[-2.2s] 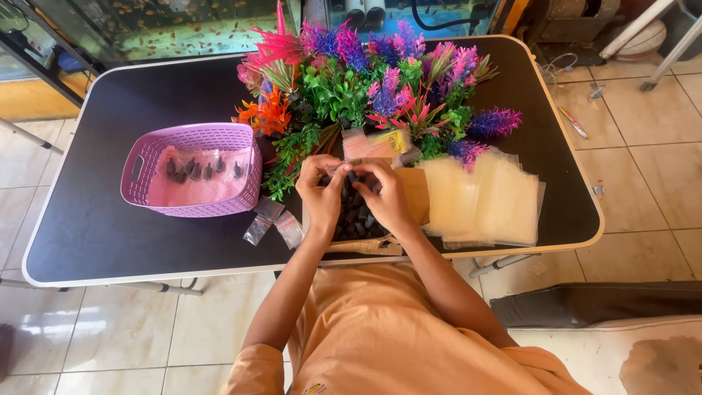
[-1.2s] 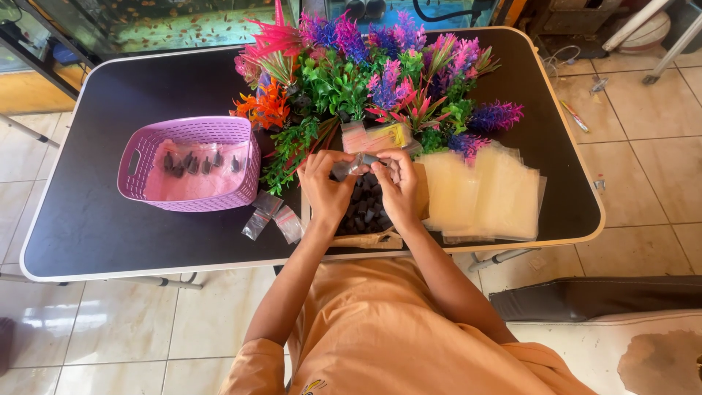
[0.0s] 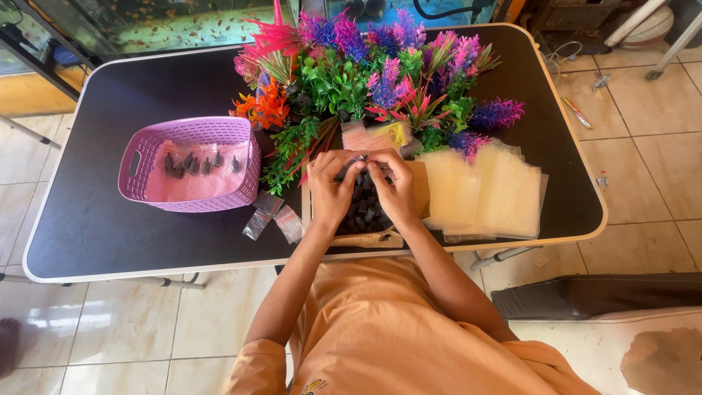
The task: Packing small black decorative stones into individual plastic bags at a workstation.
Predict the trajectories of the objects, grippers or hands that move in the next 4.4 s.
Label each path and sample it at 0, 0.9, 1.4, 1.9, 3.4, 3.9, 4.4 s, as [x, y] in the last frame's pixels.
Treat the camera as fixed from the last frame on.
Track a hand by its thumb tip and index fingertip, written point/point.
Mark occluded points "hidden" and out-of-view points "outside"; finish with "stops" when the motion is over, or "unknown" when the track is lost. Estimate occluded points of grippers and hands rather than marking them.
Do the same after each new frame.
small clear plastic bag: [355, 163] [364, 161] [364, 162] [364, 164] [365, 173] stops
left hand: [363, 163]/[360, 160] [357, 159]/[357, 159] [365, 163]/[365, 165] [366, 166]/[366, 165] [359, 166]/[359, 167] [368, 172]/[363, 166] [370, 169]/[371, 172]
right hand: [370, 163]/[365, 158] [378, 161]/[376, 164] [364, 165]/[365, 163] [369, 167]/[370, 166] [370, 169]/[374, 171] stops

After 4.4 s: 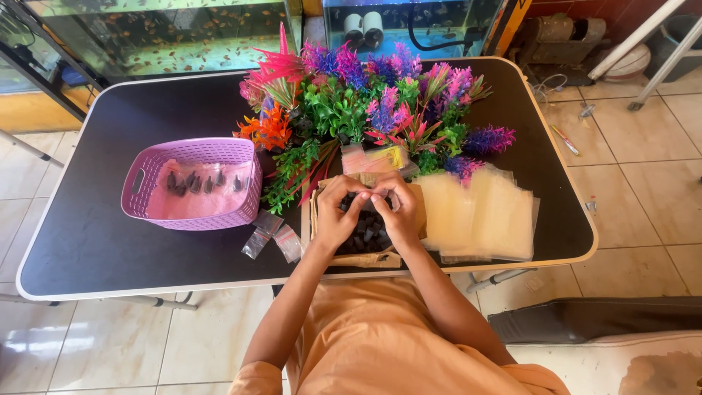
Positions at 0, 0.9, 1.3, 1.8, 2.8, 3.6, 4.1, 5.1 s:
small clear plastic bag: [369, 195] [369, 194] [373, 195] [371, 195] [366, 193] [206, 134] [194, 174] [200, 174]
small black stone: hidden hidden hidden hidden hidden [207, 145] [197, 181] [201, 182]
left hand: [370, 190]/[371, 193] [370, 191]/[372, 192] [374, 192]/[376, 192] [372, 191]/[375, 192] [369, 188]/[373, 190] [198, 121]/[198, 119] [194, 162]/[198, 163] [205, 163]/[202, 154]

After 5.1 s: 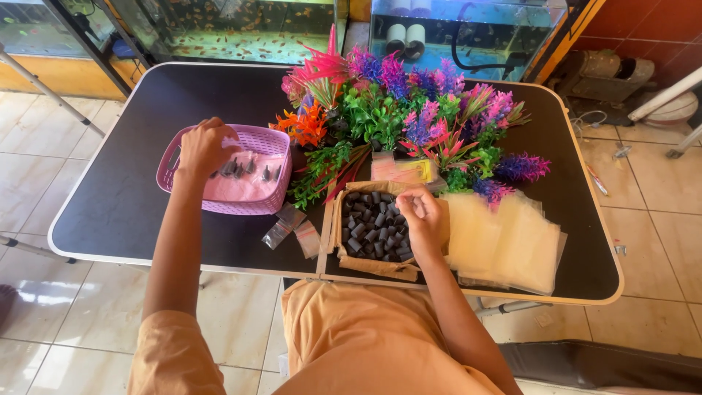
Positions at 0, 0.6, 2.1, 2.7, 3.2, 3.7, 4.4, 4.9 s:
small clear plastic bag: hidden hidden [382, 162] [389, 141] [389, 187] [393, 192] [389, 188] [377, 178]
left hand: [238, 150]/[236, 141] [334, 191]/[332, 182] [380, 154]/[375, 148] [382, 143]/[377, 142] [390, 180]/[385, 164] [402, 196]/[399, 182] [392, 184]/[385, 181] [368, 169]/[372, 164]
right hand: [398, 197]/[401, 199] [398, 201]/[401, 203] [399, 198]/[400, 200] [399, 198]/[401, 198] [398, 194]/[395, 196] [395, 192]/[390, 190] [395, 195]/[405, 176] [388, 197]/[399, 184]

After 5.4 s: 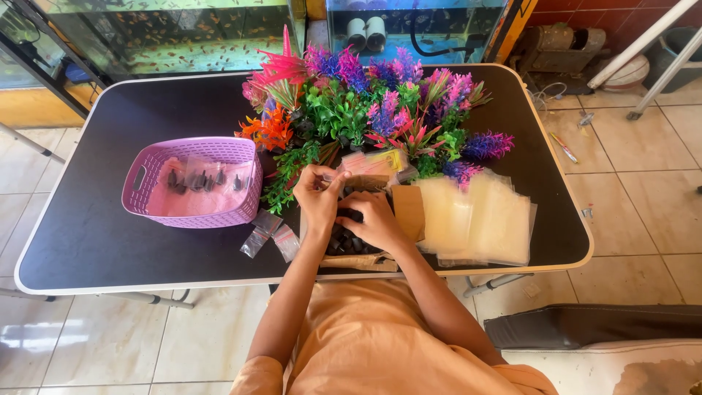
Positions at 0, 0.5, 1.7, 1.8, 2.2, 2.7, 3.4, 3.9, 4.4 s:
small clear plastic bag: [332, 178] [335, 180] [332, 173] [332, 174] [334, 175] [335, 179] [346, 185] [353, 187] [358, 186]
small black stone: hidden hidden hidden [355, 198] [357, 191] [371, 182] [363, 182] stops
left hand: [350, 173]/[336, 174] [358, 176]/[341, 172] [348, 170]/[332, 164] [347, 170]/[333, 165] [350, 170]/[335, 161] [355, 174]/[342, 162] [354, 184]/[351, 176] [353, 191]/[360, 177] [367, 194]/[369, 176]
right hand: [336, 218]/[336, 209] [335, 224]/[336, 215] [350, 204]/[341, 198] [351, 200]/[345, 193] [359, 194]/[356, 184] [369, 193]/[375, 179] [368, 189]/[374, 181] [364, 189]/[369, 183] [373, 182]/[372, 177]

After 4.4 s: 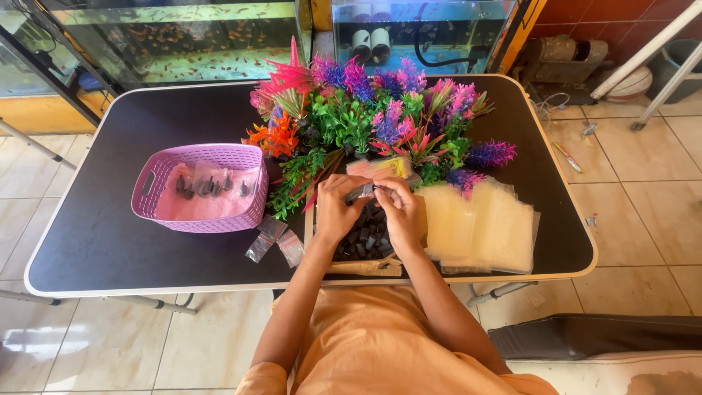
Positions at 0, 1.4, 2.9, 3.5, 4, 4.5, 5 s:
small clear plastic bag: [361, 192] [364, 190] [369, 192] [371, 193] [372, 194] [378, 192] [375, 197]
left hand: [369, 200]/[371, 183] [373, 189]/[375, 181] [361, 182]/[364, 177] [364, 187]/[366, 182] stops
right hand: [376, 188]/[375, 183] [377, 190]/[377, 186] [357, 199]/[361, 185] [356, 203]/[360, 189] [351, 204]/[358, 189] [362, 198]/[372, 185] [358, 200]/[369, 183]

